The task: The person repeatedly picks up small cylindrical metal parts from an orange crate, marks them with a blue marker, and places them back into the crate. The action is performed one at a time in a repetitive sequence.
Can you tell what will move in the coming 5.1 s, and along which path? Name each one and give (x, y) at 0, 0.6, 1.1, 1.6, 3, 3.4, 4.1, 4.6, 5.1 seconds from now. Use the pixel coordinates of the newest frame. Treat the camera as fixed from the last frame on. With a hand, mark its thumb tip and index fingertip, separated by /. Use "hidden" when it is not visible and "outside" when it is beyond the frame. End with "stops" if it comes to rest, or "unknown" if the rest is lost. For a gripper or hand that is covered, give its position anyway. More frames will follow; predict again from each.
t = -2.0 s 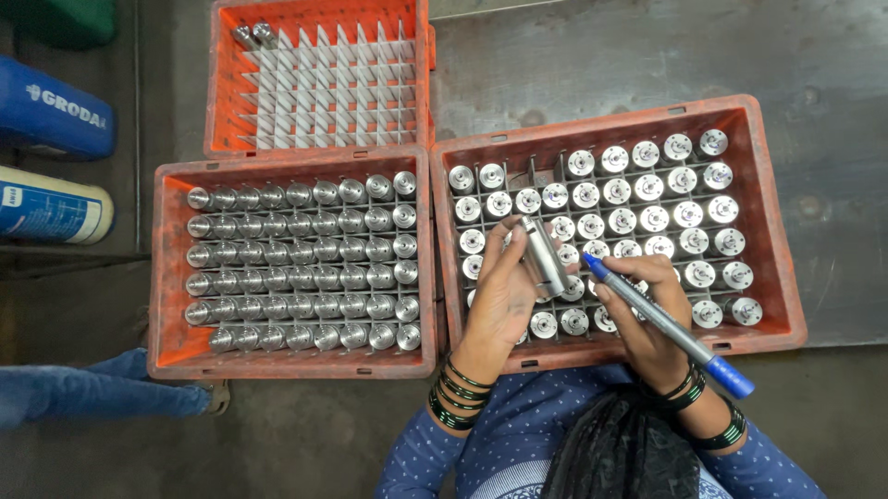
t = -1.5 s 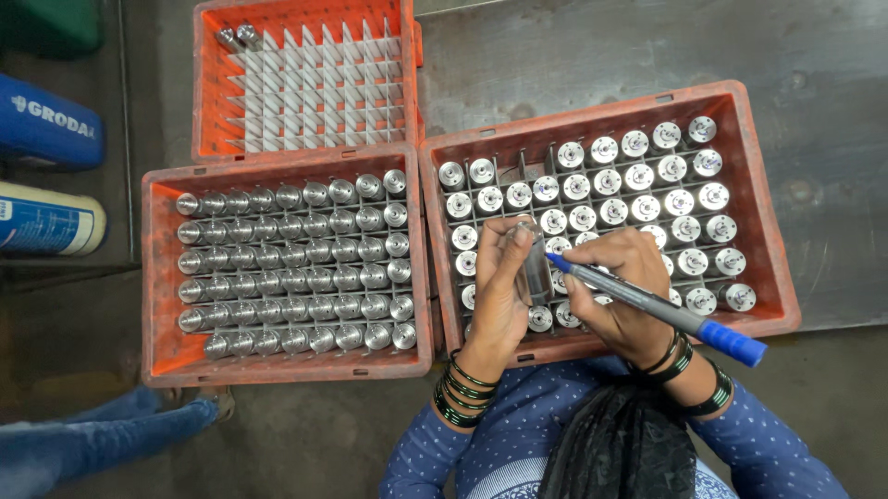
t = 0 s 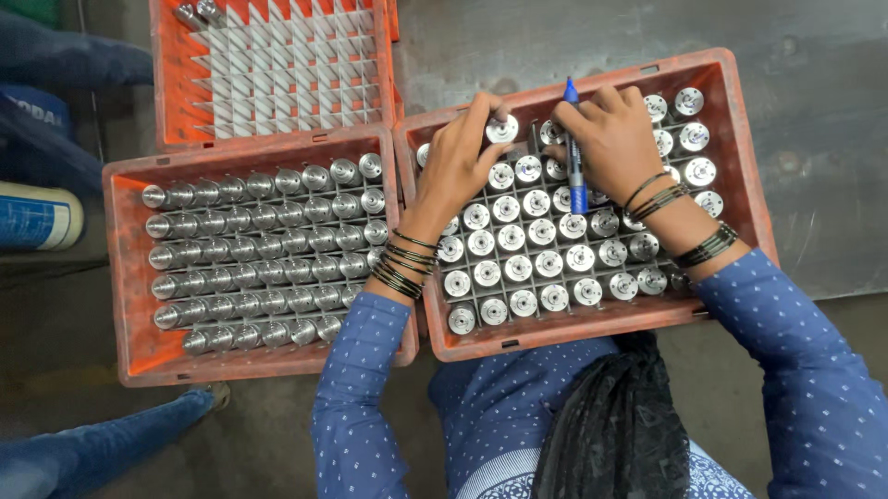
blue marker: (574, 147) (609, 194) (638, 321) (651, 320) (718, 313) (649, 294) (652, 291) (668, 202) (591, 144)
cylindrical metal part: (501, 130) (496, 139) (492, 146) stops
cylindrical metal part: (552, 133) (545, 147) (512, 242) (521, 260) (524, 264) (539, 244) (540, 239) (529, 133) (519, 140)
left hand: (515, 147)/(503, 115) (483, 158)/(490, 138) (482, 213)/(501, 209) (506, 227)/(511, 219) (499, 219)/(522, 225) (503, 210)/(541, 204) (534, 211)/(525, 194) (529, 153)/(529, 120) (504, 148)/(499, 118)
right hand: (550, 150)/(568, 122) (554, 197)/(583, 169) (577, 284)/(591, 259) (568, 280)/(582, 266) (621, 271)/(646, 254) (608, 265)/(613, 247) (614, 262)/(622, 249) (625, 180)/(638, 157) (565, 143)/(580, 119)

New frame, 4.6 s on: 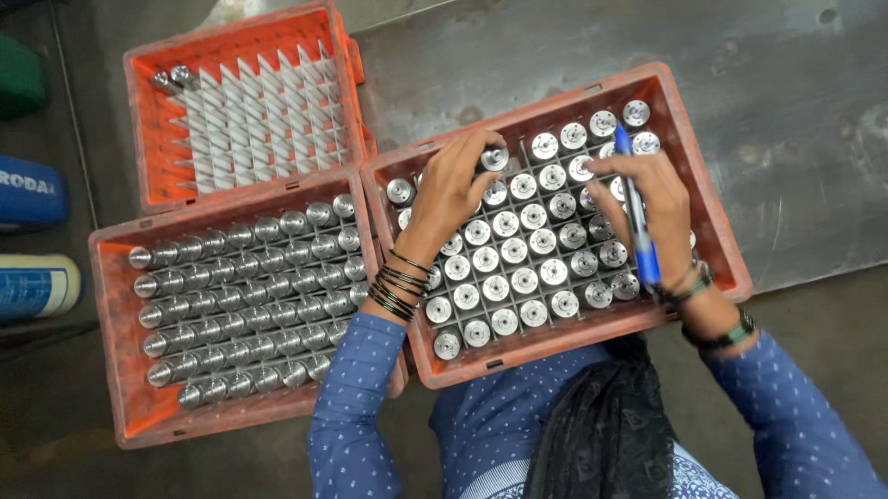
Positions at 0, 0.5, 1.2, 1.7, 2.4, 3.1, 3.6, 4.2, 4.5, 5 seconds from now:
blue marker: (635, 208) (559, 160) (618, 313) (612, 348) (620, 339) (597, 153) (634, 240) (663, 252) (671, 267) (675, 271)
cylindrical metal part: (544, 146) (540, 151) (492, 263) (501, 273) (507, 270) (515, 157) stops
cylindrical metal part: (573, 136) (573, 136) (573, 136) (573, 136) (573, 136) (569, 140) (556, 193) (566, 212) (568, 221) (576, 223)
left hand: (499, 175)/(495, 144) (474, 173)/(466, 146) (464, 228)/(498, 223) (484, 243)/(501, 231) (473, 223)/(502, 228) (520, 174)/(519, 139) (513, 170)/(544, 164) (549, 188)/(555, 182) (539, 188)/(557, 185) (539, 185)/(555, 190)
right hand: (593, 191)/(601, 169) (535, 161)/(545, 137) (561, 279)/(580, 244) (535, 303)/(544, 290) (544, 297)/(550, 281) (568, 155)/(582, 127) (598, 240)/(601, 208) (592, 231)/(604, 211) (595, 244)/(606, 224) (601, 240)/(612, 222)

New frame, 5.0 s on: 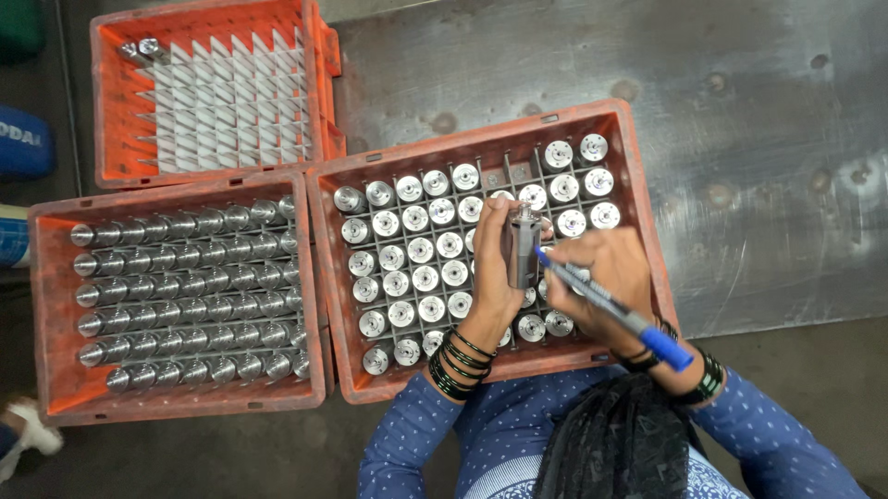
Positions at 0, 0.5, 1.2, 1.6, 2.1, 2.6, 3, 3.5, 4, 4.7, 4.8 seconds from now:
blue marker: (613, 309) (613, 183) (589, 162) (632, 322) (659, 325) (654, 367) (649, 366) (606, 170) (615, 299) (665, 357) (645, 370)
cylindrical metal part: (523, 249) (503, 180) (495, 170) stops
cylindrical metal part: (558, 154) (558, 154) (561, 144) (510, 251) (532, 277) (531, 292) (534, 284) (543, 167) (525, 162) stops
cylindrical metal part: (592, 147) (592, 147) (592, 147) (592, 147) (592, 147) (592, 147) (592, 147) (582, 152) (550, 209) (548, 289) (549, 289)
left hand: (498, 204)/(516, 210) (512, 185)/(504, 158) (492, 166)/(471, 147) (474, 216)/(509, 212) (516, 248)/(514, 239) (501, 250)/(527, 248) (499, 235)/(524, 241) (525, 171)/(544, 134) (487, 212)/(520, 204) (537, 255)/(539, 249) (538, 255)/(538, 246)
right hand: (549, 268)/(559, 253) (567, 170)/(578, 152) (542, 161)/(570, 130) (572, 292)/(598, 252) (568, 289)/(581, 276) (568, 323)/(579, 309) (567, 319)/(574, 303) (580, 158)/(585, 135) (577, 278)/(574, 273) (580, 308)/(592, 297) (568, 319)/(580, 308)

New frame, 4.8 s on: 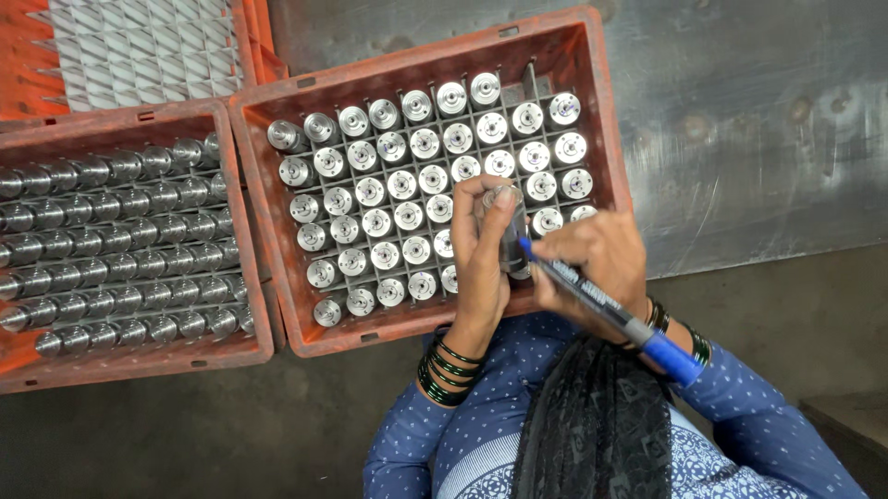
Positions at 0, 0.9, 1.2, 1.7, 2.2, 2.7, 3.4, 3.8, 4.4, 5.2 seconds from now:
blue marker: (608, 310) (620, 307) (621, 133) (571, 124) (651, 267) (639, 294) (639, 283) (711, 265) (670, 236) (658, 278)
cylindrical metal part: (511, 230) (512, 217) (528, 73) (516, 85) (517, 76) stops
cylindrical metal part: (563, 108) (563, 108) (563, 108) (555, 112) (501, 213) (516, 234) (506, 229) (528, 153) (555, 64) (555, 64)
cylindrical metal part: (527, 118) (527, 118) (527, 118) (527, 118) (527, 118) (527, 118) (527, 118) (522, 121) (517, 125) (489, 204)
left hand: (501, 195)/(502, 185) (497, 175)/(506, 174) (535, 97)/(520, 51) (519, 106)/(525, 61) (479, 171)/(510, 167) (500, 199)/(514, 189) (469, 181)/(503, 187) (538, 123)/(518, 110) (531, 139)/(520, 91) (454, 168)/(490, 154)
right hand: (532, 262)/(543, 250) (544, 264)/(553, 250) (580, 128)/(598, 103) (546, 136)/(561, 98) (574, 266)/(598, 209) (553, 254)/(565, 241) (550, 247)/(560, 234) (614, 217)/(640, 200) (614, 189)/(644, 167) (563, 249)/(578, 227)

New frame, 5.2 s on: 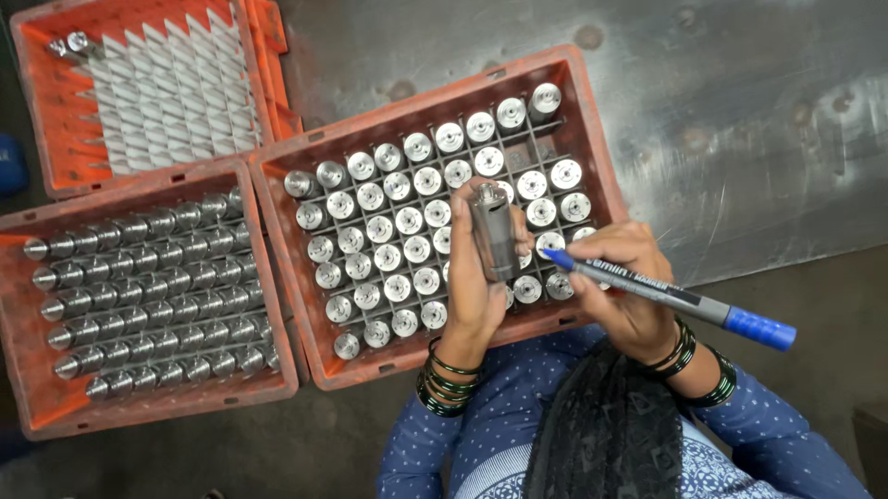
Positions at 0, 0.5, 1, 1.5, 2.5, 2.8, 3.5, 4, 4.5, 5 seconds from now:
blue marker: (666, 294) (642, 313) (619, 340) (670, 330) (656, 268) (662, 263) (605, 308) (603, 339) (641, 308) (626, 291)
cylindrical metal part: (494, 233) (508, 253) (502, 253) (511, 243) (555, 134) stops
cylindrical metal part: (488, 161) (488, 161) (488, 161) (488, 161) (440, 200) (425, 212) (508, 269) (503, 276) (510, 243) (521, 148)
left hand: (459, 201)/(492, 184) (483, 217)/(497, 206) (469, 207)/(497, 207) (478, 193)/(506, 197) (507, 164)/(496, 128) (411, 214)/(417, 170) (492, 236)/(501, 232) (478, 235)/(498, 240) (512, 216)/(495, 205) (497, 155)/(477, 119)
right hand: (570, 270)/(583, 249) (546, 274)/(555, 259) (538, 289)/(547, 281) (570, 298)/(581, 281) (582, 260)/(591, 244) (591, 257)/(597, 242) (533, 285)/(541, 268) (533, 311)/(536, 299) (563, 289)/(572, 275) (556, 277)/(565, 261)

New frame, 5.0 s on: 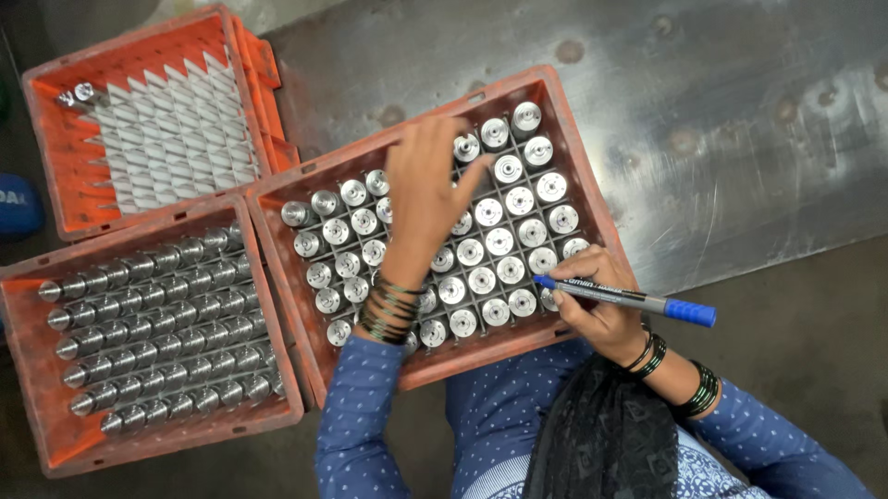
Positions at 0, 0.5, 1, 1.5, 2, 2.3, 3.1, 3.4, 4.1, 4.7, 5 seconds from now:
blue marker: (624, 298) (638, 290) (654, 300) (609, 364) (615, 357) (617, 355) (639, 297) (641, 294) (631, 313) (608, 315) (609, 329)
cylindrical metal part: (442, 188) (438, 183) (497, 280) (507, 297) (507, 296) (506, 294) (479, 176) stops
cylindrical metal part: (419, 203) (419, 203) (419, 203) (419, 203) (419, 203) (419, 203) hidden hidden (490, 280) (500, 286) (504, 285)
left hand: (488, 172)/(465, 139) (443, 182)/(424, 156) (467, 242)/(500, 235) (484, 260)/(501, 257) (477, 257)/(497, 254) (464, 259)/(492, 257) (451, 183)/(420, 151) (438, 194)/(429, 167) (457, 250)/(480, 244) (469, 255)/(493, 249) (470, 255)/(489, 252)
right hand: (555, 288)/(562, 271) (564, 285)/(571, 269) (569, 294)/(578, 276) (536, 328)/(541, 313) (543, 325)/(545, 313) (541, 322)/(545, 314) (566, 283)/(575, 269) (567, 282)/(576, 264) (552, 305)/(562, 287) (536, 295)/(539, 282) (536, 307)/(536, 295)

